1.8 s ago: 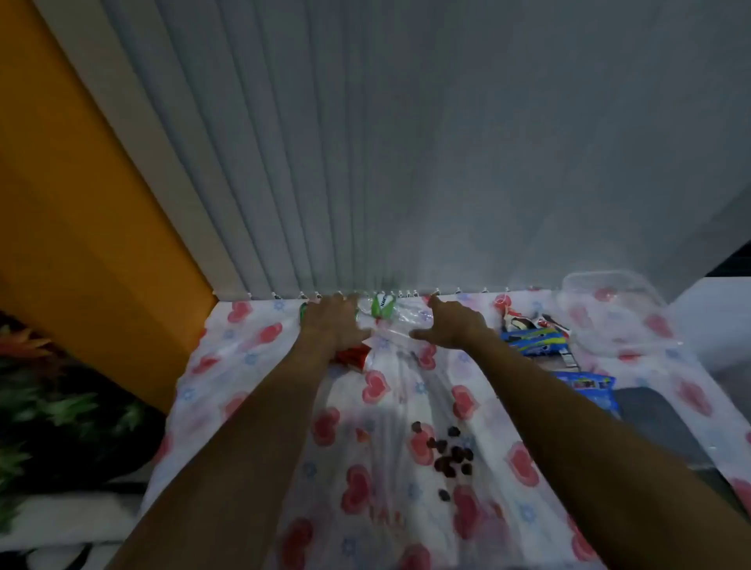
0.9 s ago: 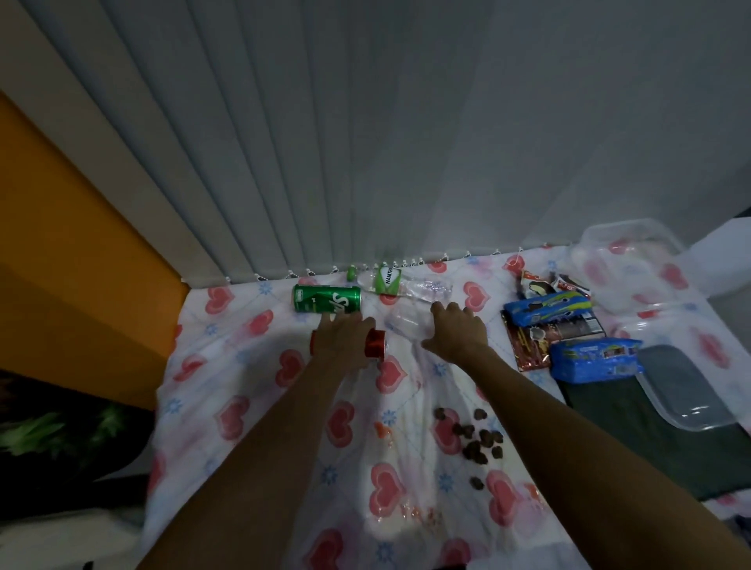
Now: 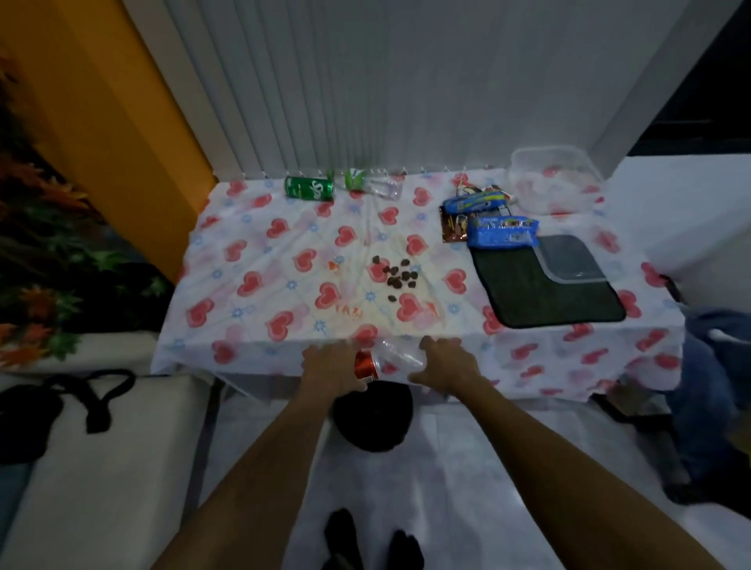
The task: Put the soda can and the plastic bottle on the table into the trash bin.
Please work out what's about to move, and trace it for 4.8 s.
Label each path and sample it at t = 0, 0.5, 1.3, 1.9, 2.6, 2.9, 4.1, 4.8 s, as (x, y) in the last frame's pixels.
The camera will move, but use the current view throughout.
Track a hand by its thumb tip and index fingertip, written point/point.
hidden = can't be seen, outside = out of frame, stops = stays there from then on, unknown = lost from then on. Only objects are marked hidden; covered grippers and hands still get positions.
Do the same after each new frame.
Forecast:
red soda can: (350, 365) (358, 422) (360, 420) (363, 418) hidden hidden hidden hidden
clear plastic cup: (402, 355) (393, 410) (378, 406) (362, 402) hidden hidden hidden hidden
green soda can: (309, 188) (309, 188) (309, 188) (309, 188) (309, 188) (311, 185) (323, 237) (371, 375)
clear plastic bottle with green cap: (371, 183) (371, 183) (371, 183) (371, 183) (371, 183) (359, 180) (376, 226) (392, 355)
left hand: (367, 386)/(355, 351) (375, 406)/(342, 394) (373, 363)/(358, 354) (360, 209)/(331, 196) (321, 188)/(312, 183) (310, 190)/(309, 177) (345, 251)/(319, 232) (372, 391)/(358, 362)
right hand: (406, 377)/(424, 350) (388, 422)/(416, 421) (382, 361)/(400, 355) (377, 206)/(402, 190) (348, 177)/(365, 168) (354, 180)/(369, 162) (389, 240)/(394, 217) (400, 376)/(411, 358)

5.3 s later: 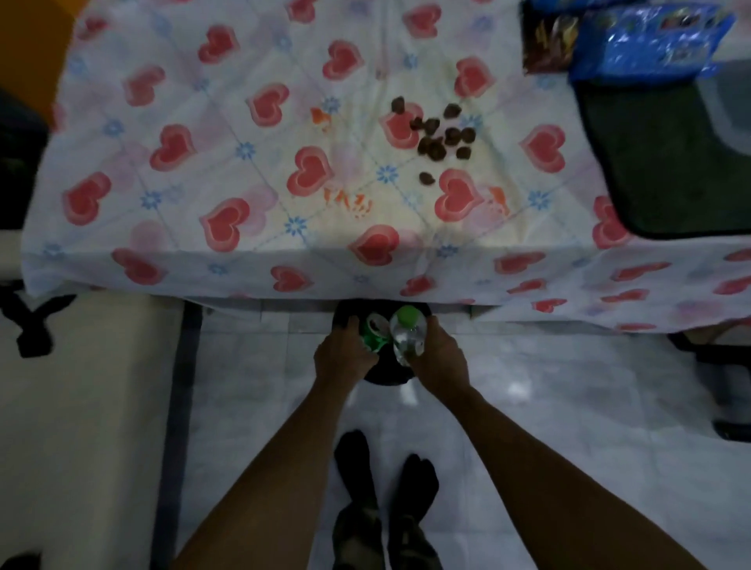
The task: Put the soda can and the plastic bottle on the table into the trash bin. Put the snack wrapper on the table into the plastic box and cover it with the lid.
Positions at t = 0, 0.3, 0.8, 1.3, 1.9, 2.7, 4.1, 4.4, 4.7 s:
green soda can: (372, 333) (371, 331) (391, 371) (435, 456) hidden hidden hidden hidden hidden
clear plastic bottle with green cap: (408, 336) (394, 328) (402, 341) (411, 358) (411, 358) hidden hidden hidden hidden
slim blue and green snack pack: (566, 4) (566, 4) (566, 4) (566, 4) (566, 4) outside outside outside outside
large blue snack pack: (648, 43) (648, 43) (648, 43) (648, 43) (648, 43) (635, 42) outside outside outside
left hand: (379, 356)/(353, 316) (384, 346)/(362, 312) (402, 315)/(382, 295) (545, 170)/(502, 95) outside outside outside outside outside
right hand: (403, 349)/(423, 328) (399, 343)/(413, 325) (419, 320)/(434, 302) (594, 196)/(621, 149) outside (687, 42)/outside outside outside outside

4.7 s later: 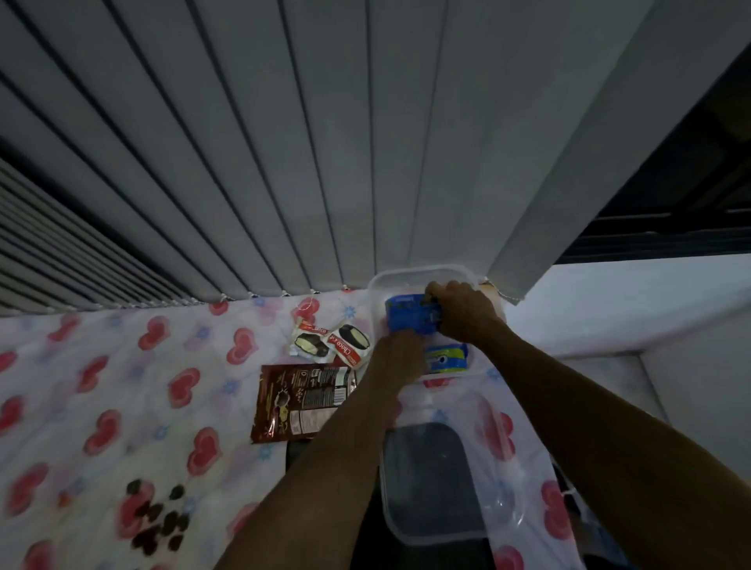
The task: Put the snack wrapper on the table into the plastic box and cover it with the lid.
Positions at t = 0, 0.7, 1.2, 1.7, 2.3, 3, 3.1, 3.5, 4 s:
large blue snack pack: (414, 313) (416, 332) (427, 334) stops
small white and red snack packet: (311, 343) (311, 343) (314, 344) (317, 344) (313, 301) (411, 299) (414, 298) (401, 298) (395, 303)
small white and red snack packet: (350, 342) (350, 342) (350, 342) (329, 345) (382, 280) (432, 300) (433, 302) (432, 306) (421, 312)
left hand: (429, 357)/(419, 343) (412, 357)/(406, 355) (320, 337)/(312, 319) (325, 359)/(321, 321) (316, 313)/(307, 292) (399, 297)/(405, 279) (397, 299)/(404, 276) (409, 320)/(411, 298) (376, 338)/(375, 305)
right hand: (438, 325)/(433, 296) (424, 345)/(428, 310) (336, 330)/(341, 298) (323, 355)/(344, 311) (384, 300)/(390, 270) (438, 307)/(436, 286) (437, 308)/(433, 287) (438, 324)/(430, 300) (425, 327)/(420, 305)

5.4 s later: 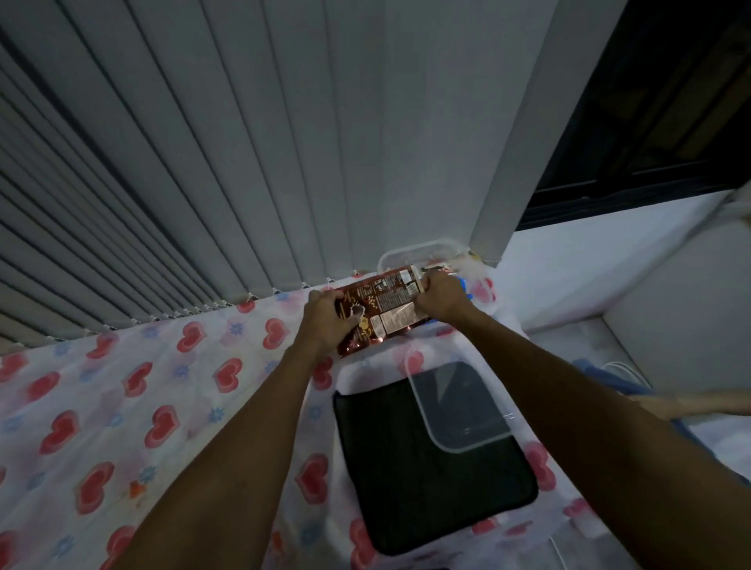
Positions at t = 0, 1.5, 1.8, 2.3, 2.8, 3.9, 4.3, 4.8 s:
brown snack wrapper: (379, 309) (435, 294) stops
clear plastic lid: (465, 390) (465, 390) (465, 390) (464, 390) (484, 358) (432, 278) stops
left hand: (363, 315)/(349, 300) (430, 349)/(425, 326) (438, 404)/(429, 377) (456, 450)/(441, 421) (441, 375)/(440, 362) (397, 270)/(380, 262) (397, 274)/(385, 268) (402, 269)/(387, 258)
right hand: (421, 293)/(423, 291) (480, 326)/(482, 303) (495, 377)/(499, 356) (518, 418)/(528, 404) (571, 346)/(551, 349) (475, 253)/(476, 243) (470, 251)/(468, 246) (467, 254)/(464, 242)

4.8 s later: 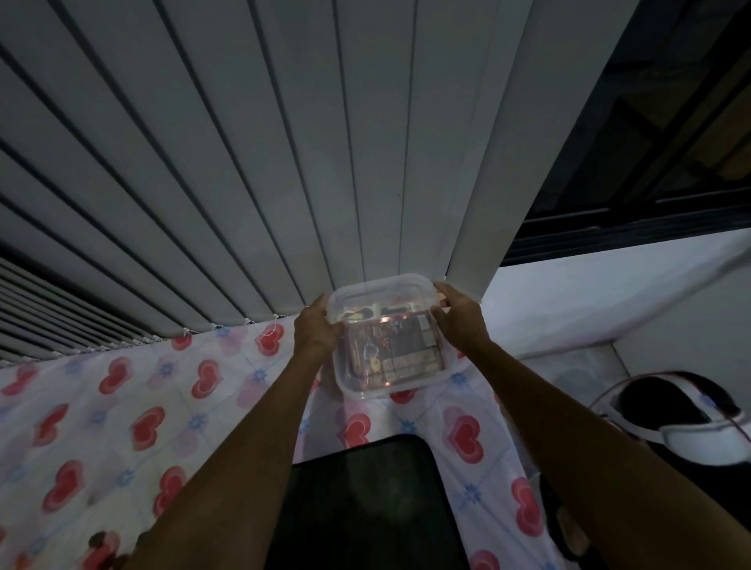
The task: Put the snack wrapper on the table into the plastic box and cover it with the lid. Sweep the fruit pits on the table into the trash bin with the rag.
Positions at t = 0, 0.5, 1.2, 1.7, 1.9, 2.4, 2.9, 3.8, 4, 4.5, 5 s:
left hand: (350, 320)/(336, 302) (350, 318)/(337, 292) (358, 377)/(337, 327) (358, 393)/(329, 326) (356, 389)/(330, 324) (360, 378)/(346, 326) (352, 371)/(332, 342) outside outside outside outside
right hand: (432, 304)/(431, 287) (429, 309)/(427, 290) (447, 355)/(447, 354) (449, 362)/(444, 360) (450, 360)/(443, 357) (446, 341)/(448, 338) (425, 350)/(437, 331) outside outside outside outside

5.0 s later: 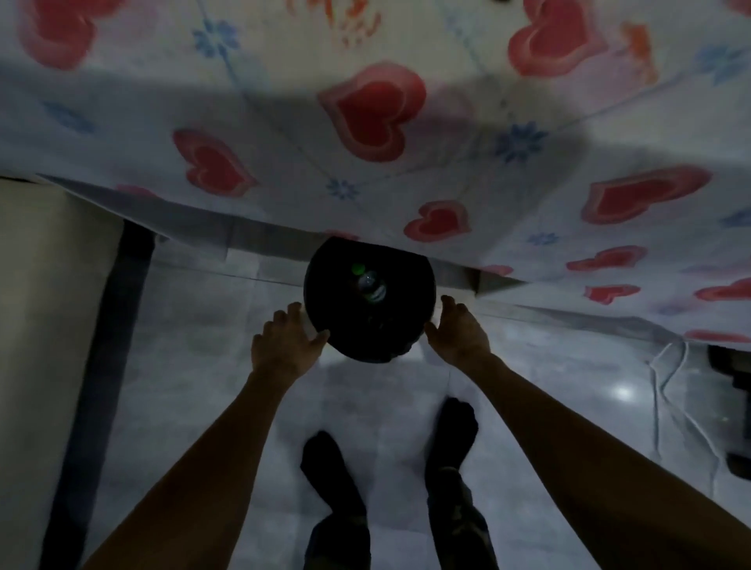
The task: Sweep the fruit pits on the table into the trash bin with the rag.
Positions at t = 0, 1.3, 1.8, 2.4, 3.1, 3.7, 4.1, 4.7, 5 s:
black trash bin: (370, 299) (386, 403) (465, 459) outside (547, 414) (532, 417) (440, 414) (405, 395) (398, 387)
left hand: (328, 333)/(298, 311) (299, 425)/(278, 397) (283, 448)/(250, 433) (264, 505)/(319, 462) (258, 309)/(265, 351) (245, 292)/(189, 318) (180, 329)/(170, 354) (165, 316)/(138, 166) (178, 309)/(203, 181)
right hand: (428, 321)/(443, 303) (481, 434)/(494, 413) (643, 485)/(649, 450) outside outside outside unknown

